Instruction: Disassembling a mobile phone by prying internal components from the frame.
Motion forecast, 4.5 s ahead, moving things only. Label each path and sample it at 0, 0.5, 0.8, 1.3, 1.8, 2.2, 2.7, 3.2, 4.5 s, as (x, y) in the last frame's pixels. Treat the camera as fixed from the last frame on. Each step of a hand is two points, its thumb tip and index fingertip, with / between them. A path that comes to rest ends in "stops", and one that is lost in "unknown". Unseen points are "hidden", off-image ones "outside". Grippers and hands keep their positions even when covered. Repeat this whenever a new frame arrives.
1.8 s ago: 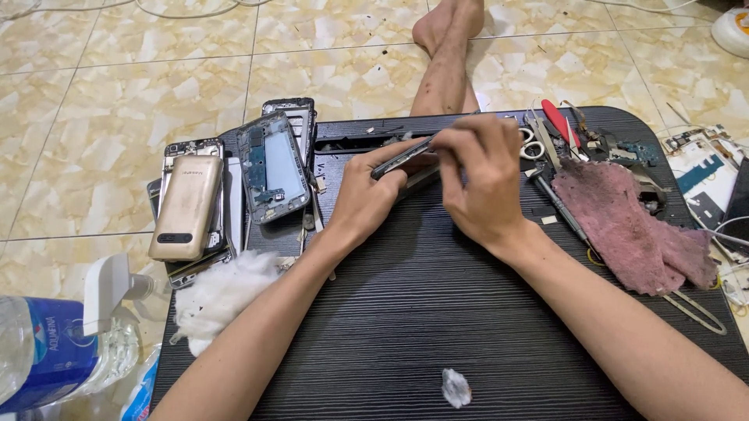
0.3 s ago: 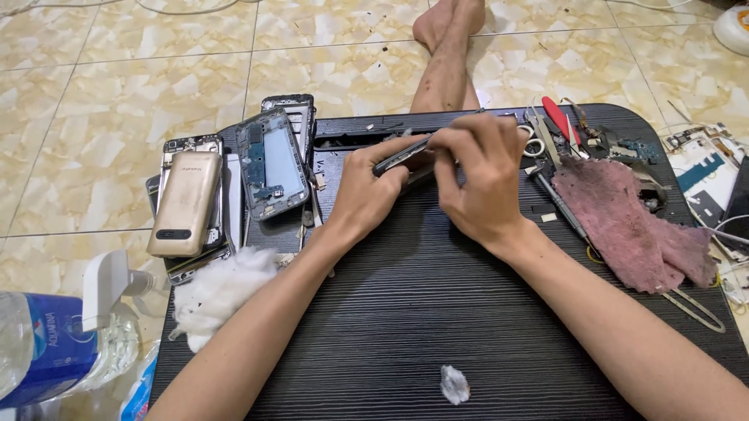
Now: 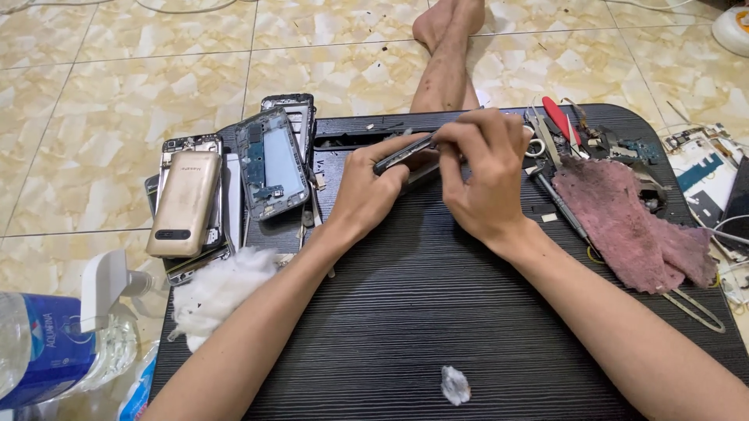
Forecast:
right hand: (443, 137)/(434, 137) (438, 140)/(429, 142) (441, 140)/(433, 139) (436, 148)/(426, 147) (441, 144)/(433, 144) (455, 131)/(446, 133) (457, 135)/(446, 138) (477, 120)/(470, 119) (466, 132)/(456, 132)

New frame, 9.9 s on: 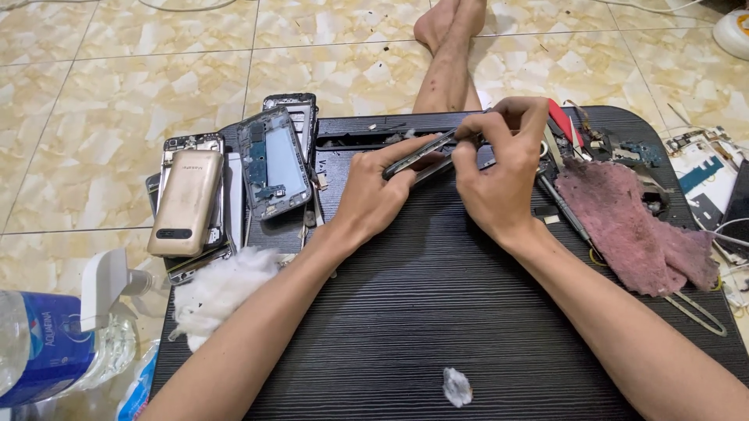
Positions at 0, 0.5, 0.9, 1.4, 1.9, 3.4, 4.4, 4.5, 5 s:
left hand: (404, 181)/(441, 139) (404, 182)/(441, 139) (404, 182)/(438, 140) (403, 181)/(439, 140) (405, 181)/(439, 141) (405, 176)/(432, 154) stops
right hand: (464, 140)/(459, 135) (468, 138)/(466, 132) (462, 141)/(457, 136) (464, 140)/(458, 136) (465, 142)/(457, 138) (441, 150)/(435, 154) (441, 152)/(434, 152) (436, 155)/(429, 155) (437, 157)/(430, 154)

